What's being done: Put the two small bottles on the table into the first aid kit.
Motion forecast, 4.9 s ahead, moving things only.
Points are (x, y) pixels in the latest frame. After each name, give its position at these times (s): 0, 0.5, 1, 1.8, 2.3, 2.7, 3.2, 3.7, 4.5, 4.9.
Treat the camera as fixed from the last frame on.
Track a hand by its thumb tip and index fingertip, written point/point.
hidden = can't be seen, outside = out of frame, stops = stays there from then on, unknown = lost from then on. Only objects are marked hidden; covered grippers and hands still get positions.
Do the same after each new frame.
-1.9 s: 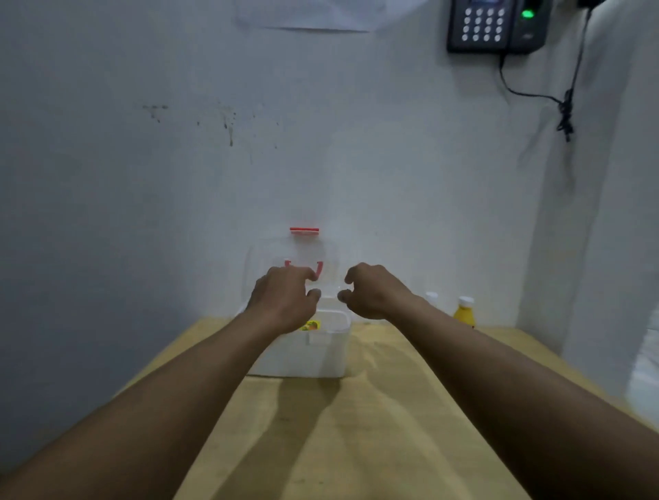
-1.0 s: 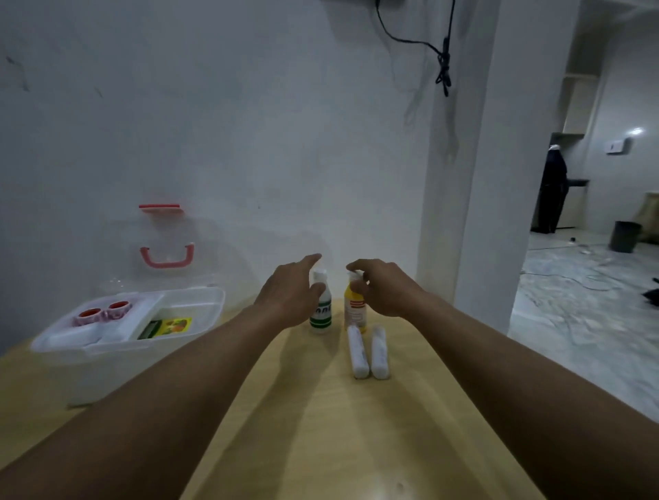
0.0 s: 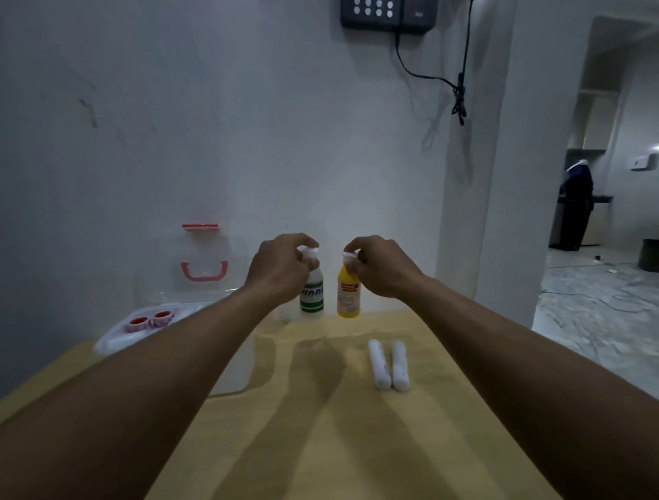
white bottle with green label: (312, 288) (216, 292) (200, 311) (207, 319) (223, 321) (227, 326) (235, 308) stops
yellow bottle with white cap: (349, 289) (276, 280) (234, 280) (233, 283) (252, 271) (258, 274) (231, 290) (233, 324) stops
left hand: (316, 256)/(316, 240) (235, 253)/(236, 237) (221, 277)/(221, 260) (224, 287)/(224, 268) (237, 296)/(237, 277) (242, 305)/(239, 286) (218, 297)/(220, 284) (211, 308)/(211, 287) (258, 274)/(257, 258) (347, 304)/(342, 288)
right hand: (349, 256)/(346, 249) (281, 239)/(281, 233) (243, 245)/(243, 235) (236, 251)/(237, 241) (258, 246)/(256, 232) (264, 245)/(261, 234) (237, 257)/(234, 246) (235, 308)/(234, 295) (300, 286)/(301, 273) (372, 309)/(374, 299)

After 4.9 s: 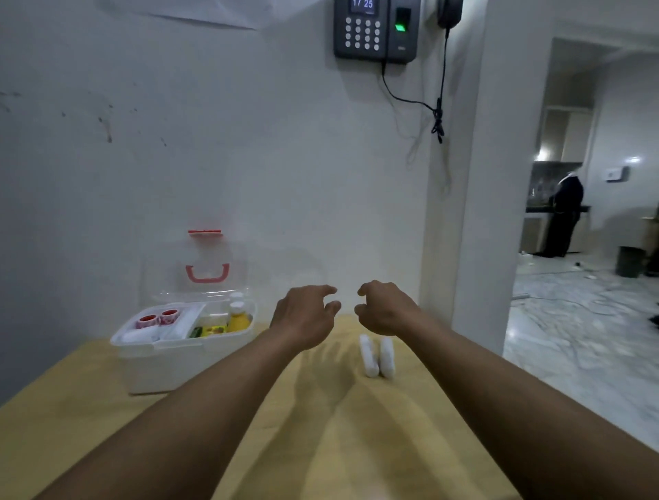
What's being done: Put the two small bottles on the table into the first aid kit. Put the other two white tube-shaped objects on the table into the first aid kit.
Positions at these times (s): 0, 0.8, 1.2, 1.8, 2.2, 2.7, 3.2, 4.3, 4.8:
white wrapped tube-shaped roll: (369, 355) (369, 361) (349, 360) (301, 300) (233, 278) (205, 289) (209, 302) (224, 326) (229, 327)
white wrapped tube-shaped roll: (387, 356) (387, 357) (391, 366) (337, 306) (276, 277) (233, 291) (237, 315) (243, 323) (243, 327)
left hand: (338, 299)/(334, 286) (369, 339)/(364, 337) (359, 339)/(346, 343) (306, 274)/(304, 259) (233, 260)/(239, 243) (204, 271)/(204, 257) (204, 288)/(200, 272) (223, 318)/(223, 318) (208, 292)/(211, 291)
right hand: (360, 304)/(362, 296) (384, 340)/(391, 336) (386, 349)/(388, 345) (335, 290)/(331, 280) (274, 260)/(276, 245) (234, 279)/(232, 254) (238, 310)/(229, 300) (249, 313)/(240, 317) (256, 292)/(246, 286)

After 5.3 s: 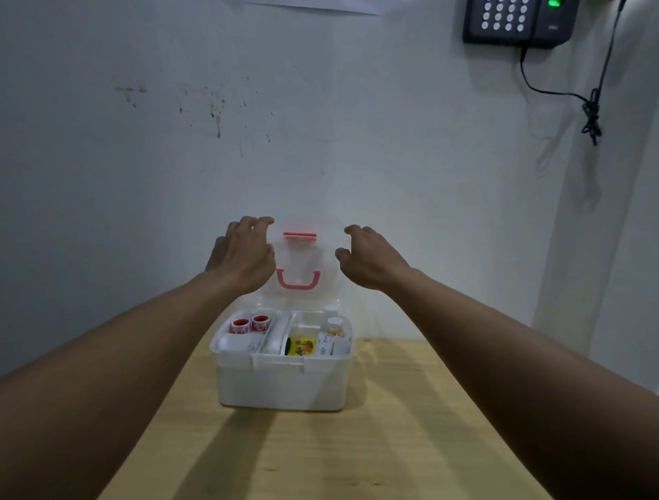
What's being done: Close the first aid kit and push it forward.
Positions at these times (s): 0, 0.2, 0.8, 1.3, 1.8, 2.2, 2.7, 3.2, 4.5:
translucent first aid kit with red latch: (283, 364) (283, 362) (283, 366) (280, 376) (281, 378) (279, 375) (277, 377) (279, 370) (404, 345)
left hand: (267, 247)/(269, 219) (261, 254)/(266, 222) (258, 254)/(265, 228) (239, 297)/(250, 274) (247, 320)/(249, 320) (257, 325)/(252, 321) (272, 370)/(248, 321) (250, 376)/(236, 313) (370, 350)/(352, 298)
right hand: (343, 250)/(350, 232) (337, 247)/(345, 232) (339, 250)/(339, 246) (331, 305)/(331, 271) (330, 329)/(331, 319) (304, 329)/(327, 319) (291, 372)/(325, 321) (311, 384)/(333, 314) (424, 362)/(437, 303)

